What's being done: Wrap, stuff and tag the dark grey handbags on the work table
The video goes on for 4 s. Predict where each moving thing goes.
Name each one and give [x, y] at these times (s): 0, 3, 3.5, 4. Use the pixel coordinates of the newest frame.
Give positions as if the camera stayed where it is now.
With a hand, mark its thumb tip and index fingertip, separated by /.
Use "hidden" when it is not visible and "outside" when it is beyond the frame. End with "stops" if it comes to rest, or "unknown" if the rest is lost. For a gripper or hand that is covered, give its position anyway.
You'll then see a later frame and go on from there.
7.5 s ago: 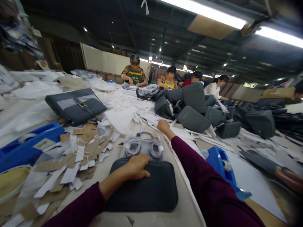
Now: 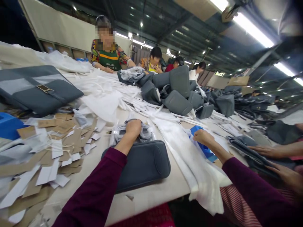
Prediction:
dark grey handbag with wrapped straps: [138, 164] [139, 171] [136, 162] [134, 161]
wide translucent wrapping strip: hidden [133, 156] [176, 183] [233, 218]
left hand: [138, 124]/[139, 125] [150, 118]/[152, 116] [136, 120]/[139, 120] [138, 125]/[138, 127]
right hand: [196, 139]/[195, 140] [143, 167]/[124, 171] unknown

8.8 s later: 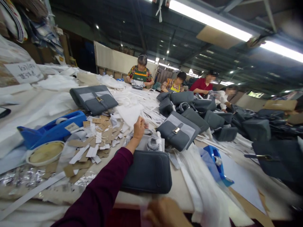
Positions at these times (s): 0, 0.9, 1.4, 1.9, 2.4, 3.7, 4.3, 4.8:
wide translucent wrapping strip: [142, 170] [143, 142] [141, 142] [141, 150] [141, 148] [140, 156] stops
left hand: [144, 120]/[145, 122] [146, 124]/[147, 131] [147, 125]/[148, 132] [147, 125]/[148, 132] [142, 134]/[146, 132] [141, 138]/[144, 140] [141, 136]/[144, 138] [136, 169]/[145, 171]
right hand: [148, 190]/[148, 198] [144, 137]/[142, 134] [143, 141]/[141, 144] [138, 160]/[135, 166] [143, 159]/[138, 164] [137, 170]/[133, 175] [130, 186]/[128, 180] [134, 189]/[129, 186]

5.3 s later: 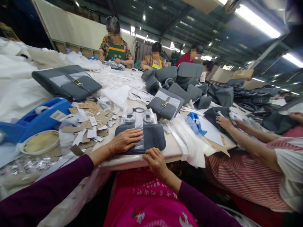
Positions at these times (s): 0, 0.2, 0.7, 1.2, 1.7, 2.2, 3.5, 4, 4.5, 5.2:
left hand: [137, 144]/[144, 138] [137, 145]/[144, 139] [137, 145]/[144, 139] [132, 149]/[140, 146] [131, 151]/[139, 148] [132, 152]/[140, 147] unknown
right hand: [147, 159]/[143, 158] [143, 157]/[141, 160] [139, 163]/[136, 165] [140, 142]/[138, 144] [139, 141]/[139, 143] [140, 141]/[139, 141] [207, 123]/[205, 125] [209, 131]/[207, 133] [204, 137]/[202, 138] [136, 139]/[138, 141]

